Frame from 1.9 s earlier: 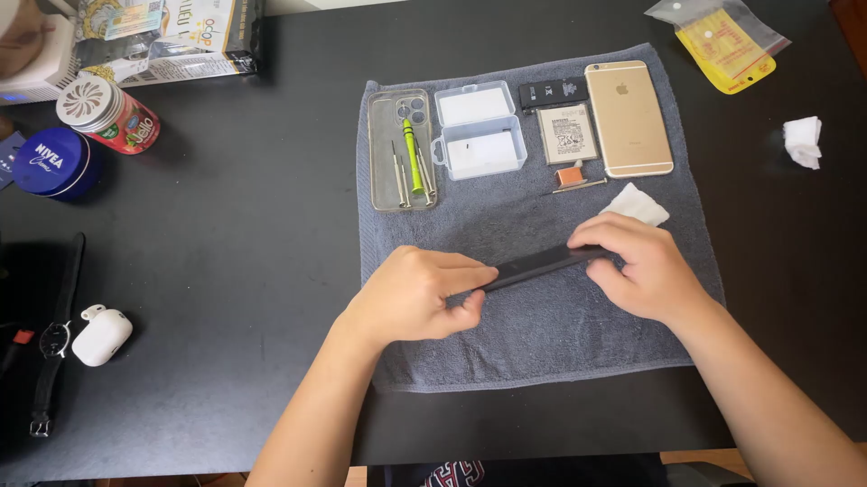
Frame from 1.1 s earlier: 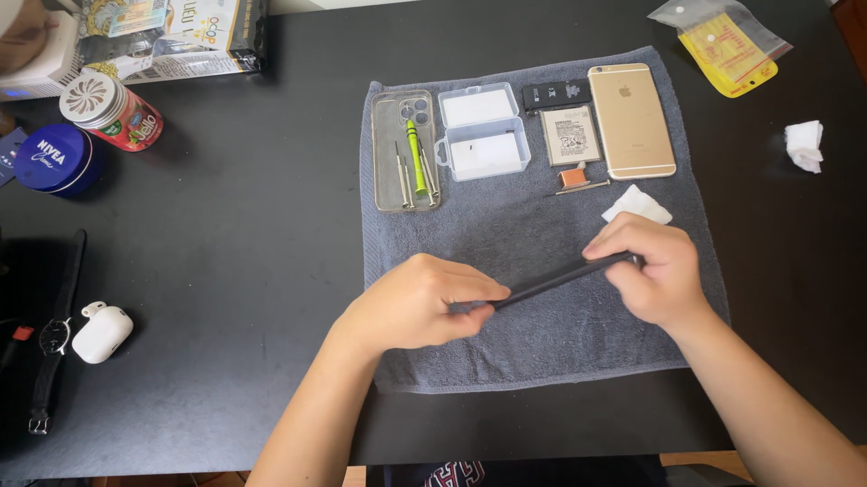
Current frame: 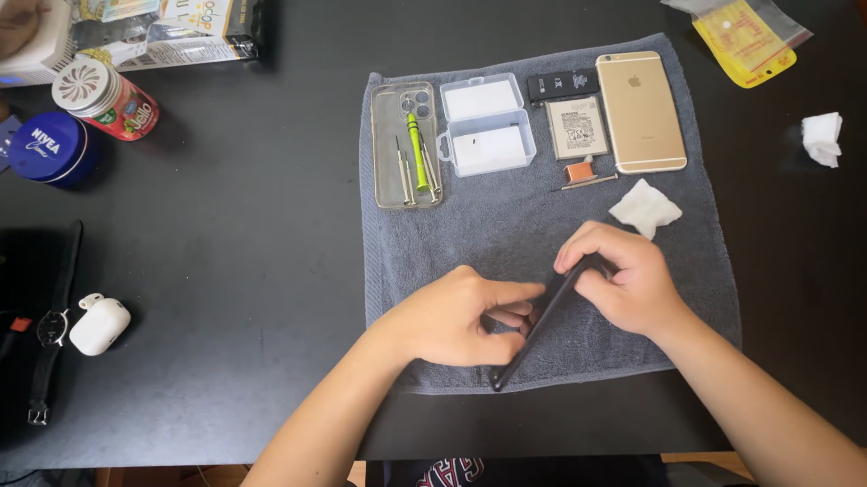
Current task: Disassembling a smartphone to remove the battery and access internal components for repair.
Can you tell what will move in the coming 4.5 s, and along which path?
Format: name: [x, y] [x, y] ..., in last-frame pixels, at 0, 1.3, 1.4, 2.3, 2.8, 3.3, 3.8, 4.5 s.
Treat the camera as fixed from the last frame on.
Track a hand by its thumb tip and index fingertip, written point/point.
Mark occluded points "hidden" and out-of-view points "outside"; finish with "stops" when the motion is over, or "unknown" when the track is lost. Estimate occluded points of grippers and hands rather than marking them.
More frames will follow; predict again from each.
black smartphone body: [545, 319] [561, 291] [563, 294] [535, 324] [530, 326] [538, 323] stops
dark phone back cover: [545, 319] [561, 296] [563, 297] [535, 326] [530, 326] [538, 323] stops
left hand: [523, 343]/[547, 289] [528, 316]/[549, 291] [523, 317]/[542, 291] [488, 330]/[521, 324] [457, 351]/[464, 359] [478, 364]/[489, 347] [484, 360]/[474, 349] [499, 376]/[525, 326]
right hand: [569, 267]/[563, 271] [597, 298]/[589, 255] [607, 295]/[594, 258] [567, 328]/[578, 304] [563, 320]/[575, 307] [565, 319]/[572, 308] stops

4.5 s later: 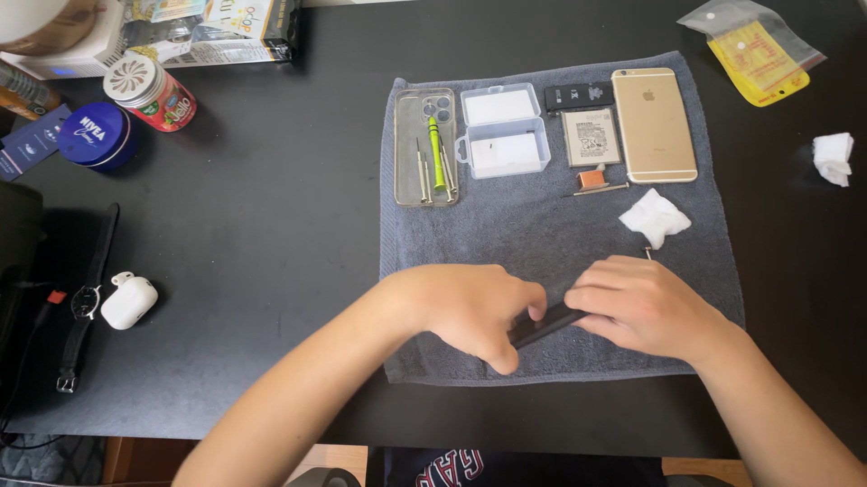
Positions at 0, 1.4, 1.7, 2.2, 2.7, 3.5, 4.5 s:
black smartphone body: [553, 321] [546, 322] [545, 321] [544, 322] [549, 319] [578, 302] [537, 299]
dark phone back cover: [553, 321] [546, 322] [545, 321] [544, 322] [549, 319] [578, 302] [537, 299]
left hand: [509, 364]/[535, 322] [493, 359]/[508, 336] [489, 354]/[501, 330] [486, 347]/[483, 342] [516, 343]/[491, 332] [560, 316]/[540, 304] [466, 331]/[507, 282]
right hand: [574, 316]/[576, 309] [568, 320]/[573, 307] [566, 321]/[573, 308] [567, 319]/[573, 308] [566, 320]/[574, 307] [583, 313]/[574, 299] [582, 302]/[578, 272]

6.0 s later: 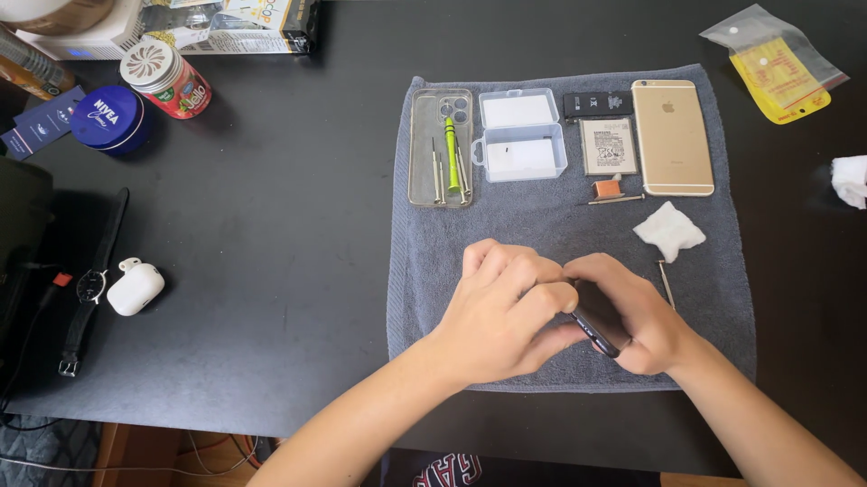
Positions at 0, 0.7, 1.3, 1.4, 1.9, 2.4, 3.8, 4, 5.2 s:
black smartphone body: [596, 317] [596, 311] [595, 310] [598, 301] [601, 306] [594, 310] [581, 294] [581, 292] [570, 280]
dark phone back cover: [591, 326] [593, 321] [589, 320] [594, 304] [576, 309] [559, 315] [547, 295] [547, 293] [542, 266]
left hand: [586, 324]/[573, 301] [585, 321]/[579, 304] [587, 326]/[571, 302] [592, 328]/[577, 289] [559, 326]/[595, 272] [540, 334]/[551, 338] [533, 331]/[554, 313] [540, 326]/[591, 267] [543, 309]/[553, 244]
right hand: [584, 341]/[561, 278] [592, 341]/[561, 277] [583, 342]/[563, 275] [571, 333]/[567, 262] [590, 303]/[602, 244] [604, 303]/[600, 255] [579, 309]/[592, 251] [573, 314]/[586, 251] [554, 342]/[582, 250]

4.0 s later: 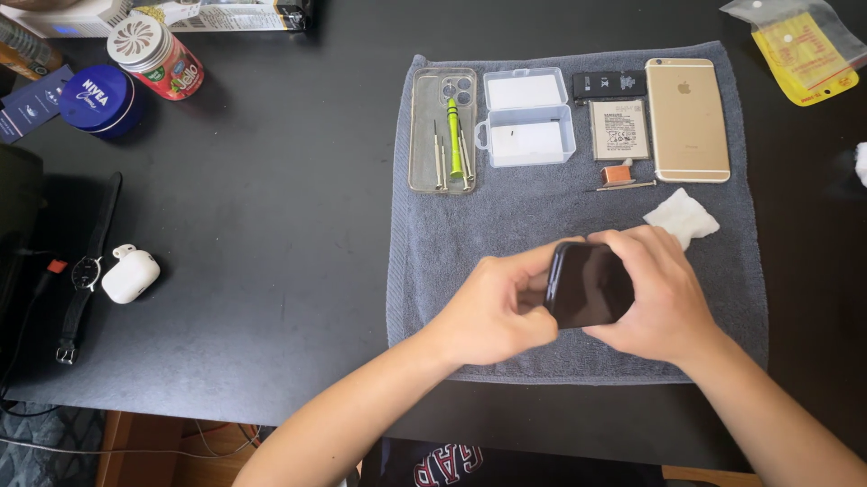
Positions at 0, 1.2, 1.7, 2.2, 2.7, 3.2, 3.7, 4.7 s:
black smartphone body: [589, 284] [577, 271] [579, 270] [594, 272] [630, 270] [598, 300] [546, 302] [538, 297]
dark phone back cover: [553, 284] [548, 257] [570, 271] [597, 272] [638, 270] [599, 297] [546, 297] [549, 291]
left hand: [545, 319]/[600, 259] [549, 301]/[560, 233] [569, 319]/[582, 286] [578, 375]/[586, 240] [574, 376]/[613, 263] [591, 348]/[621, 249] [563, 341]/[591, 270] [575, 337]/[594, 257]
right hand: [579, 306]/[594, 240] [559, 334]/[590, 240] [579, 328]/[578, 244] [623, 268]/[601, 231] [654, 265]/[599, 249] [686, 286]/[590, 264] [603, 272]/[585, 266] [627, 301]/[601, 261]

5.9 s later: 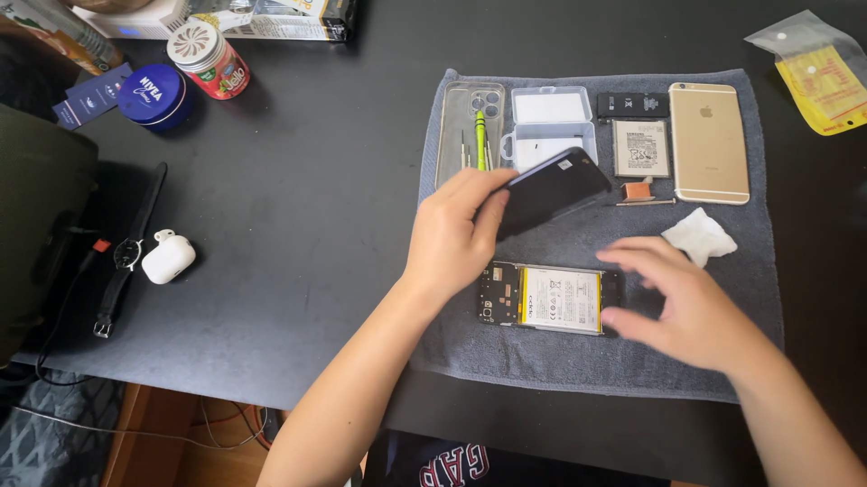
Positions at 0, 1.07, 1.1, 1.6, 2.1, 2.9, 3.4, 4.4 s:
black smartphone body: [550, 298] [582, 285] [580, 285] [564, 290] stops
dark phone back cover: [545, 193] [485, 283] [484, 283] [472, 285] [466, 275] stops
white battery with yellow edges: [561, 299] [586, 290] [584, 290] [564, 298] stops
left hand: [499, 194]/[513, 176] [513, 294]/[518, 301] [512, 293]/[517, 297] [479, 255]/[478, 239] [505, 256]/[507, 242] [579, 343]/[561, 252] [576, 346]/[555, 243] [568, 297]/[549, 221]
right hand: [607, 319]/[594, 258] [573, 331]/[598, 263] [574, 332]/[595, 264] [578, 349]/[568, 290] [610, 268]/[603, 234] [594, 265]/[612, 261] [616, 270]/[615, 254] [632, 195]/[638, 189]

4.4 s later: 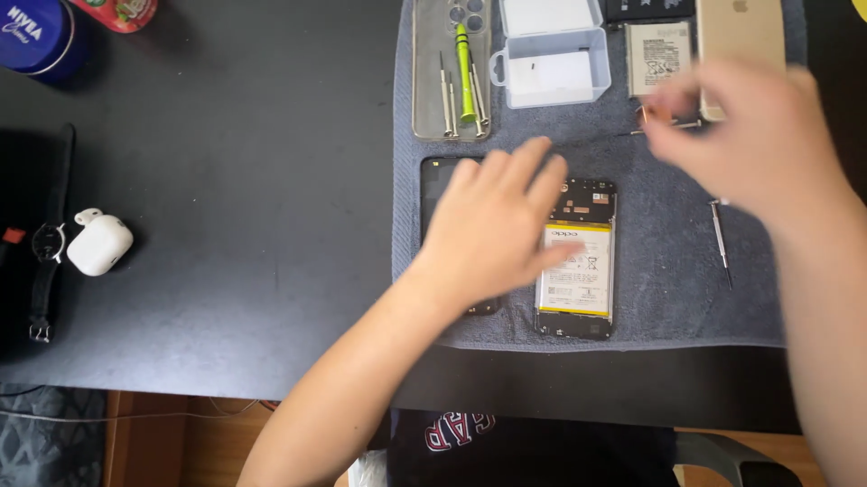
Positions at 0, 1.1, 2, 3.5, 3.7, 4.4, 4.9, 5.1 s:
white battery with yellow edges: [574, 268] [574, 268] [574, 268] [574, 268] [574, 268] [588, 254] stops
left hand: [580, 251]/[557, 160] [522, 220]/[502, 194] [503, 214]/[506, 198] [575, 283]/[573, 252] [574, 293]/[569, 251] [575, 285]/[582, 258] [582, 272]/[557, 254] [570, 265]/[551, 252]
right hand: [654, 120]/[663, 111] [609, 324]/[618, 172] [603, 330]/[598, 190] [706, 197]/[707, 194] [642, 219]/[638, 211] [612, 270]/[611, 246] [596, 292]/[605, 287] [609, 271]/[611, 271]

